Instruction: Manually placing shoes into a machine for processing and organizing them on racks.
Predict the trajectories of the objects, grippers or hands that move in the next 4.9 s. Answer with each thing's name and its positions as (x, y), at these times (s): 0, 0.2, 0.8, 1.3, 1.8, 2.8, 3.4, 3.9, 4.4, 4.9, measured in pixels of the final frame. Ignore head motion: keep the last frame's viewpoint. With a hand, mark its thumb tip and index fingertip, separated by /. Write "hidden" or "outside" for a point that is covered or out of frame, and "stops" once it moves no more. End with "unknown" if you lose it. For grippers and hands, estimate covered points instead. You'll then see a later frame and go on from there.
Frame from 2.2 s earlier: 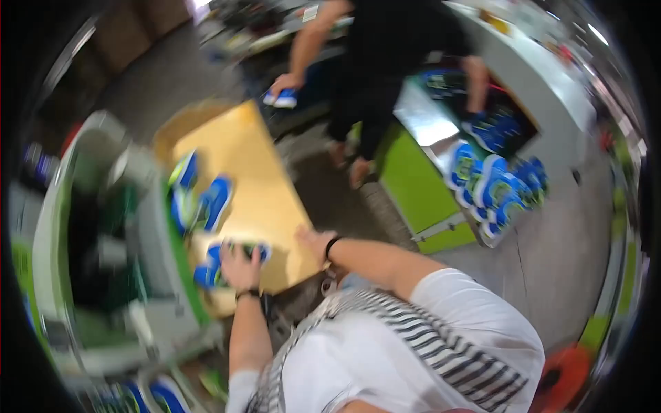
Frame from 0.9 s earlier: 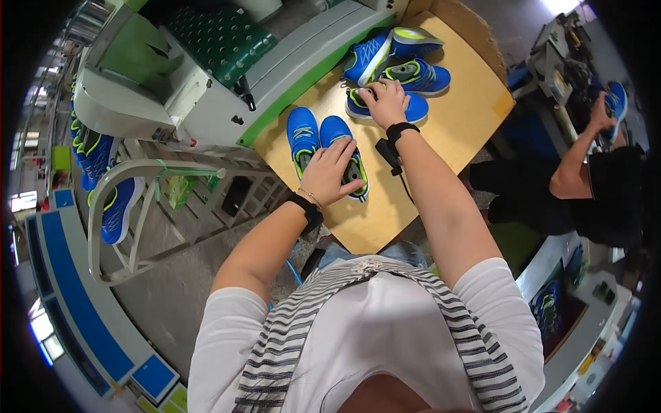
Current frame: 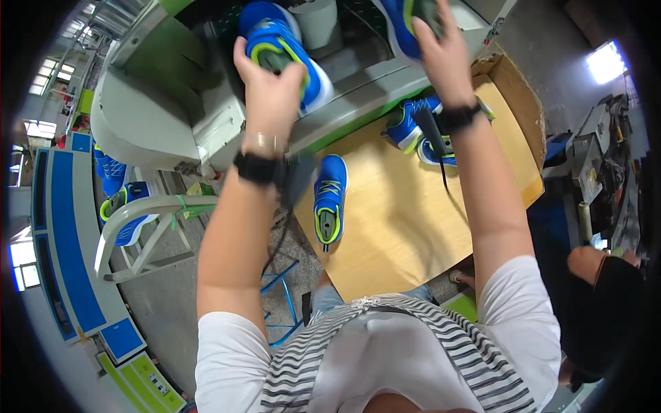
blue sneaker with lime trim: (281, 54) (261, 49) (249, 32) (249, 32) (249, 32) (249, 32) hidden hidden hidden hidden
blue sneaker with lime trim: (329, 198) (329, 198) (324, 193) (332, 212) (294, 99) (266, 63) stops
blue sneaker with lime trim: (408, 23) (351, 3) hidden hidden outside hidden hidden hidden hidden hidden
blue sneaker with lime trim: (438, 153) (438, 153) (441, 148) (392, 211) (404, 41) (359, 5) stops
blue sneaker with lime trim: (409, 122) (409, 122) (409, 122) (409, 122) (409, 122) (408, 117) (335, 217) (324, 209) (289, 105) (282, 85)
blue sneaker with lime trim: hidden hidden (494, 98) (494, 98) (494, 98) (476, 92) (386, 194) (368, 193) (376, 194) (399, 28)
left hand: (297, 73)/(249, 54) (287, 49)/(239, 44) (332, 219)/(310, 190) (353, 240)/(325, 212) (301, 121)/(253, 84) (410, 149)/(388, 105) (324, 263)/(318, 234) (336, 235)/(308, 207) (311, 136)/(256, 106) (297, 99)/(256, 65)
right hand: (414, 37)/(426, 20) (354, 15)/outside (439, 128)/(463, 134) (398, 243)/(414, 211) (418, 52)/(436, 24) (474, 98)/(487, 87) (396, 199)/(387, 178) (377, 225)/(388, 193) (394, 209)/(399, 183) (410, 38)/(424, 15)

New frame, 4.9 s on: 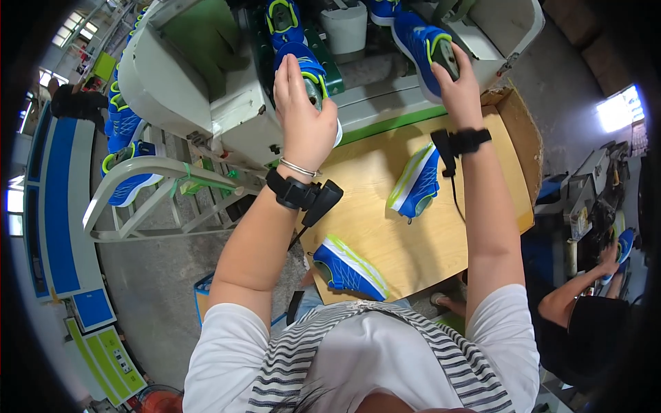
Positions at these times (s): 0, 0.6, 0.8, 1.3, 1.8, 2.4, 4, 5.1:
blue sneaker with lime trim: (308, 83) (303, 86) (306, 96) hidden hidden (281, 62) (281, 62) hidden
blue sneaker with lime trim: (349, 268) (349, 268) (349, 268) (343, 269) (379, 232) (379, 232) (379, 232) (350, 223)
blue sneaker with lime trim: (426, 52) (423, 68) (423, 68) (423, 68) (423, 68) (423, 68) (423, 68) hidden
blue sneaker with lime trim: (416, 183) (416, 183) (412, 183) (354, 191) (352, 190) (348, 215) (299, 73) (255, 29)
blue sneaker with lime trim: hidden hidden hidden hidden (436, 200) (437, 186) (418, 36) hidden
left hand: (321, 98)/(290, 58) (307, 76)/(276, 36) (311, 61)/(269, 33) (336, 210)/(317, 184) (363, 268)/(363, 271) (355, 254)/(336, 221) (320, 80)/(276, 47) (358, 251)/(334, 216)
right hand: (435, 63)/(451, 44) (444, 82)/(469, 80) (403, 174)/(423, 170) (357, 297)/(357, 258) (385, 244)/(404, 222) (423, 221)/(442, 188) (426, 40)/(440, 18) (389, 139)/(409, 121)

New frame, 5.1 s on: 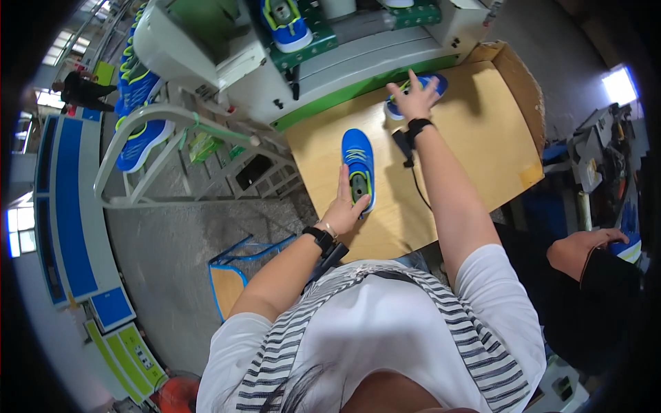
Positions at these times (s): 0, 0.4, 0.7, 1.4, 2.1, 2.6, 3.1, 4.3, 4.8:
blue sneaker with lime trim: (357, 168) (368, 167) (317, 168) (318, 92) (298, 36) (273, 15) stops
blue sneaker with lime trim: (416, 95) (381, 108) (365, 156) (415, 89) outside stops
blue sneaker with lime trim: hidden hidden hidden hidden (441, 79) (407, 104) (406, 149) (357, 163) (361, 161)
left hand: (368, 198)/(343, 165) (360, 186)/(349, 165) (335, 174)/(313, 152) (335, 115)/(299, 75) (318, 34)/(268, 16) (324, 202)/(322, 181) (299, 278)/(292, 269) unknown
right hand: (390, 89)/(408, 71) (392, 115)/(395, 97) (369, 186)/(374, 148) (430, 103)/(442, 83) (373, 39)/(390, 9) (407, 93)/(423, 84) (419, 130)/(423, 127) (351, 174)/(371, 145) (354, 173)/(377, 149)

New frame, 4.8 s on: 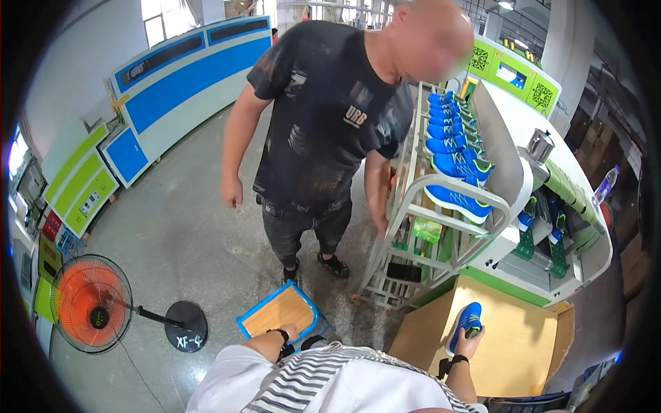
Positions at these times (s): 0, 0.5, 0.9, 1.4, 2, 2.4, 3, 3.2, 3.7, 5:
left hand: (388, 171)/(396, 170) (319, 311)/(318, 309) (300, 334)/(297, 330) (301, 336)/(298, 329) (299, 332)/(299, 326) (300, 334)/(295, 327) (298, 335)/(295, 327) (298, 333)/(295, 326) (299, 335)/(295, 328) (365, 338)/(363, 331)

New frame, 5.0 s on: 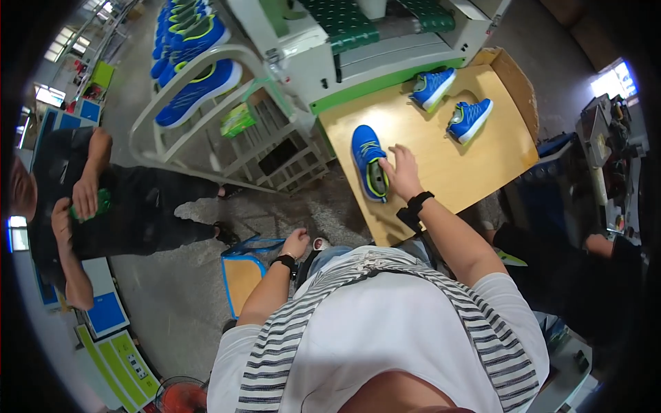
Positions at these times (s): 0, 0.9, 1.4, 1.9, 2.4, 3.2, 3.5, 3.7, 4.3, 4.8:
blue sneaker with lime trim: (370, 162) (351, 139) (347, 146) (347, 143) (351, 150) stops
blue sneaker with lime trim: (433, 88) (433, 88) (436, 80) (437, 95) (418, 130) outside stops
blue sneaker with lime trim: (470, 120) (385, 148) (381, 149) (381, 149) (379, 139) outside stops
blue sneaker with lime trim: hidden hidden (488, 117) (488, 117) (488, 117) (467, 120) (461, 121) (392, 155) (380, 155) (381, 155)
left hand: (309, 237)/(304, 230) (369, 167)/(346, 143) (371, 166)/(345, 143) (374, 159)/(340, 139) (395, 160)/(384, 132) (356, 74)/(346, 43) (370, 158)/(339, 143) (369, 159)/(342, 141) stops
right hand: (383, 161)/(395, 144) (389, 173)/(402, 147) (401, 91)/(402, 68) (433, 110)/(436, 93) (425, 150)/(435, 128) (450, 54)/(475, 47) (455, 115)/(459, 103) (408, 158)/(393, 160) (381, 173)/(385, 140) (383, 170)/(386, 139)

